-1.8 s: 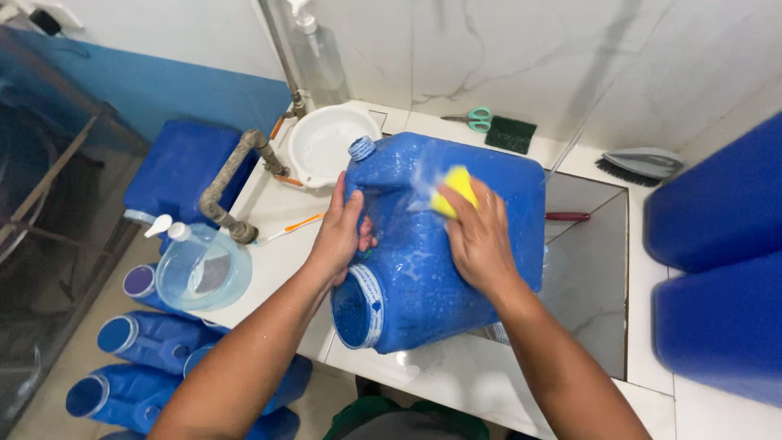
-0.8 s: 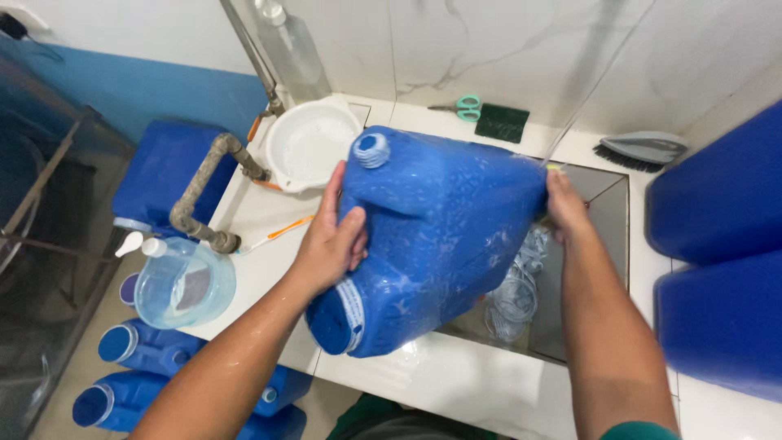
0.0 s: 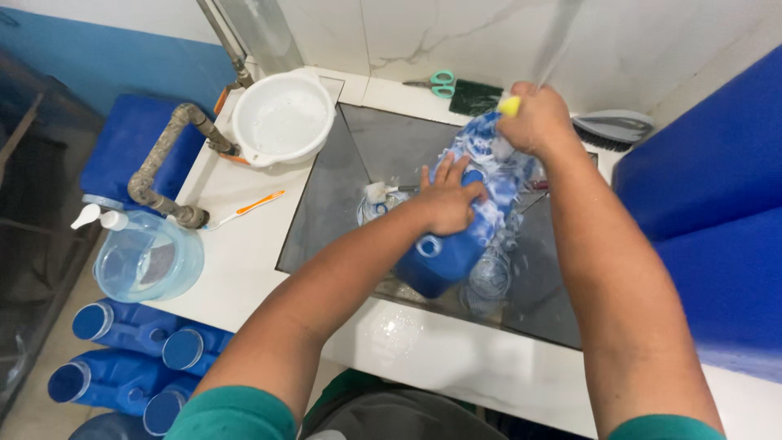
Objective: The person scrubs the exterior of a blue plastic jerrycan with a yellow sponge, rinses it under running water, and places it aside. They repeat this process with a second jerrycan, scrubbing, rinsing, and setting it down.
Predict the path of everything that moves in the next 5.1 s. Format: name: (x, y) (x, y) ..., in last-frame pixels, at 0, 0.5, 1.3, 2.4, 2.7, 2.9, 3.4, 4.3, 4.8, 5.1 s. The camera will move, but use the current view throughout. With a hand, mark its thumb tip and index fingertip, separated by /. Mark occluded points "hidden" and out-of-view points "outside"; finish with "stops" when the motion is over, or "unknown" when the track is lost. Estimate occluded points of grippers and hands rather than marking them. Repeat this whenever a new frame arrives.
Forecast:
blue plastic jerrycan: (467, 214) (465, 230) (472, 225) (483, 216) (492, 217) (481, 216) (440, 223) (418, 236) (470, 228) (491, 235)
yellow sponge: (510, 106) (424, 109) (299, 113) stops
large blue screw cap: (409, 189) (431, 163) (480, 148) (553, 148) (548, 144) (501, 135) (449, 166) (448, 224) (451, 148) (454, 157)
white printed plastic seal strip: (417, 217) (421, 184) (465, 158) hidden hidden (494, 169) (491, 183) (520, 142) hidden hidden
left hand: (469, 218)/(484, 201) (488, 254)/(495, 212) (525, 244)/(524, 218) (528, 255)/(520, 186) (548, 223)/(503, 172) (495, 210)/(458, 166) (418, 222)/(407, 169) (386, 246)/(408, 196) (480, 198)/(479, 159) (538, 190)/(558, 160)
right hand: (502, 121)/(508, 107) (451, 110)/(458, 124) (519, 117)/(514, 116) (528, 154)/(536, 149) (514, 176)/(521, 161) (494, 174)/(502, 173) (494, 160)/(501, 149) (582, 149)/(588, 150) (512, 138)/(516, 150) (522, 216)/(542, 209)

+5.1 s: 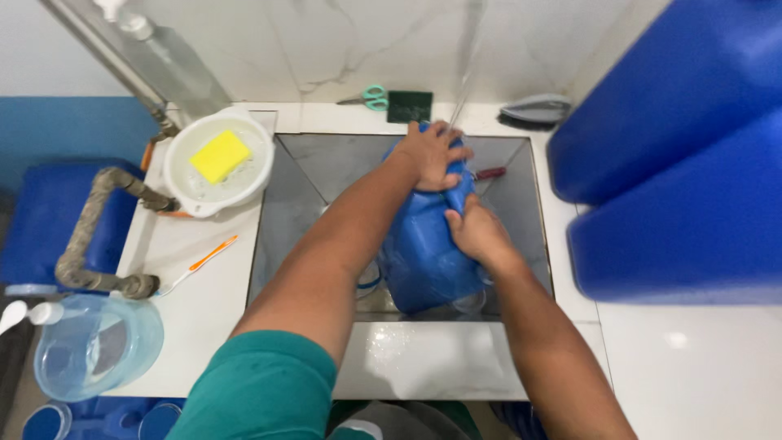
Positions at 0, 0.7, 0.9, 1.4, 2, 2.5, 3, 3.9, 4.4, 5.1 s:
blue plastic jerrycan: (428, 235) (405, 242) (409, 234) (416, 243) (421, 238) (417, 237) (419, 227) (439, 224) (439, 215) (453, 230)
large blue screw cap: (368, 169) (371, 186) (378, 171) (382, 183) (375, 207) (250, 326) stops
translucent round inner lid: hidden hidden hidden hidden hidden (378, 179) (328, 201) (220, 351) stops
left hand: (457, 183)/(469, 151) (388, 170)/(396, 154) (375, 177)/(349, 176) (369, 219)/(361, 173) (373, 242)/(387, 158) (322, 288)/(310, 240) (331, 224)/(323, 224) (437, 138)/(431, 146) (436, 124)/(434, 133) (444, 177)/(436, 146)
right hand: (450, 210)/(468, 199) (402, 222)/(418, 206) (415, 216)/(430, 199) (424, 220)/(432, 201) (432, 220)/(433, 208) (433, 215)/(439, 200) (437, 207)/(431, 200) (432, 209)/(452, 198) (438, 202)/(454, 191) (476, 211)/(495, 196)

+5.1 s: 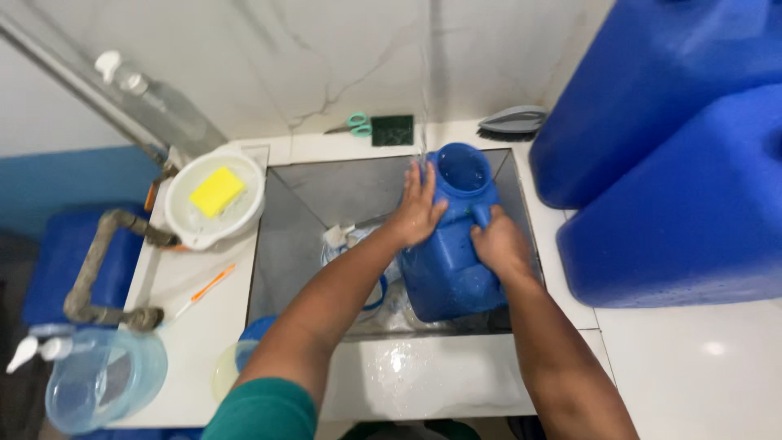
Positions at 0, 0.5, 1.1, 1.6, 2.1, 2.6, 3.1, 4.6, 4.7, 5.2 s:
blue plastic jerrycan: (452, 244) (448, 247) (403, 236) (387, 235) (387, 236) (393, 237) (388, 239) (402, 244) (401, 246) (397, 257)
left hand: (440, 195)/(430, 165) (349, 135)/(350, 137) (400, 196)/(388, 173) (376, 201)/(363, 178) (377, 202)/(363, 180) (393, 204)/(383, 170) (382, 209)/(373, 180) (391, 235)/(404, 207) (396, 232)/(397, 192) (393, 232)/(376, 203)
right hand: (471, 224)/(489, 208) (510, 260)/(515, 254) (400, 135)/(397, 140) (396, 173)/(395, 162) (403, 167)/(416, 150) (404, 160)/(420, 144) (393, 181)/(396, 157) (417, 100)/(417, 93) (404, 141)/(398, 136) (401, 149)/(409, 154)

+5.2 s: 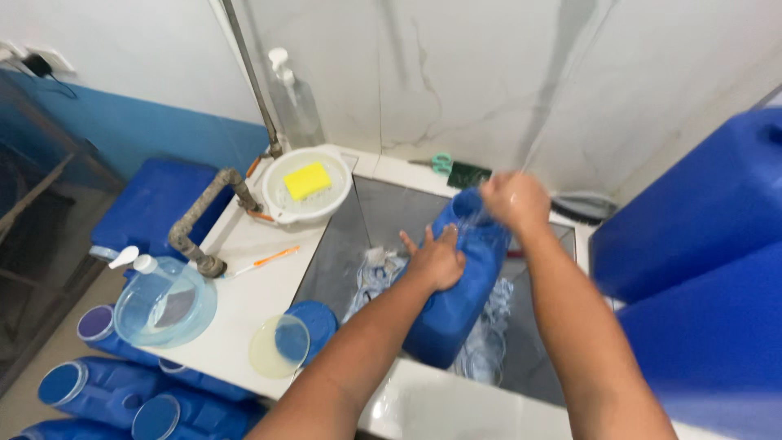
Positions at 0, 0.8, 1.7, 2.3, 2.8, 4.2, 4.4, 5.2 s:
blue plastic jerrycan: (456, 281) (470, 183) (445, 137) (478, 240) (475, 242) (447, 229) (424, 221) (417, 170)
left hand: (460, 257)/(450, 226) (342, 206)/(366, 216) (342, 188)/(319, 124) (469, 261)/(453, 193) (474, 268)/(467, 195) (401, 234)/(364, 184) (372, 237)/(333, 194) (289, 240)/(291, 195)
right hand: (489, 185)/(494, 192) (534, 90)/(579, 90) (476, 249)/(472, 249) (530, 129)/(524, 117) (524, 140)/(516, 137) (526, 133)/(526, 133) (526, 112)/(523, 112) (488, 289)/(493, 261)

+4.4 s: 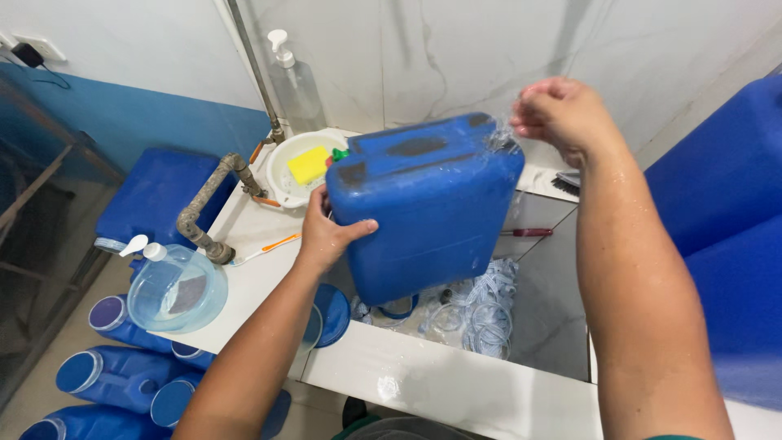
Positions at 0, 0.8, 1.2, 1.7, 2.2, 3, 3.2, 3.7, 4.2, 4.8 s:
blue plastic jerrycan: (425, 210) (418, 161) (455, 131) (477, 121) (632, 246) outside outside hidden hidden hidden
large blue screw cap: (328, 315) (328, 315) (328, 315) (328, 315) (328, 315) (333, 296) (331, 300) (487, 259) (512, 169) (618, 181)
translucent round inner lid: (310, 328) (310, 328) (310, 328) (310, 328) (310, 328) (321, 304) (315, 305) (470, 266) (381, 258) (565, 156)
left hand: (374, 226)/(336, 185) (291, 227)/(294, 185) (304, 209)/(306, 162) (296, 164)/(324, 115) (413, 182)/(464, 142) (332, 290)/(341, 267) (338, 332)/(330, 264) (479, 304)/(458, 220) (375, 256)/(359, 245) (548, 153)/(569, 145)
right hand: (524, 97)/(523, 98) (493, 278)/(497, 250) (529, 224)/(525, 217) (589, 212)/(582, 196) (678, 411)/(666, 379) outside outside (527, 276)/(519, 259) (523, 136)/(524, 145) (607, 198)/(628, 188)

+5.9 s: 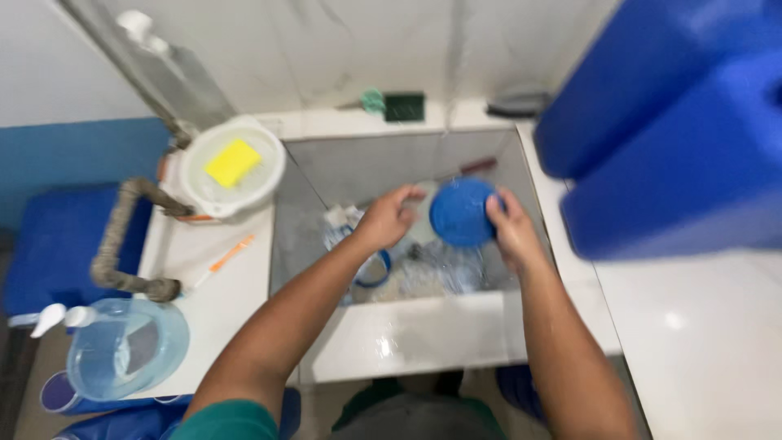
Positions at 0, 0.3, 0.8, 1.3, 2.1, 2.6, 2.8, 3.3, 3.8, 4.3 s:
large blue screw cap: (464, 211) (579, 242) outside outside outside outside outside hidden hidden hidden
left hand: (412, 220)/(420, 199) (547, 253)/(551, 198) outside outside outside outside outside outside outside outside
right hand: (488, 210)/(490, 200) (579, 243)/(605, 222) outside outside outside outside outside outside (395, 387)/(382, 371) outside/(257, 437)

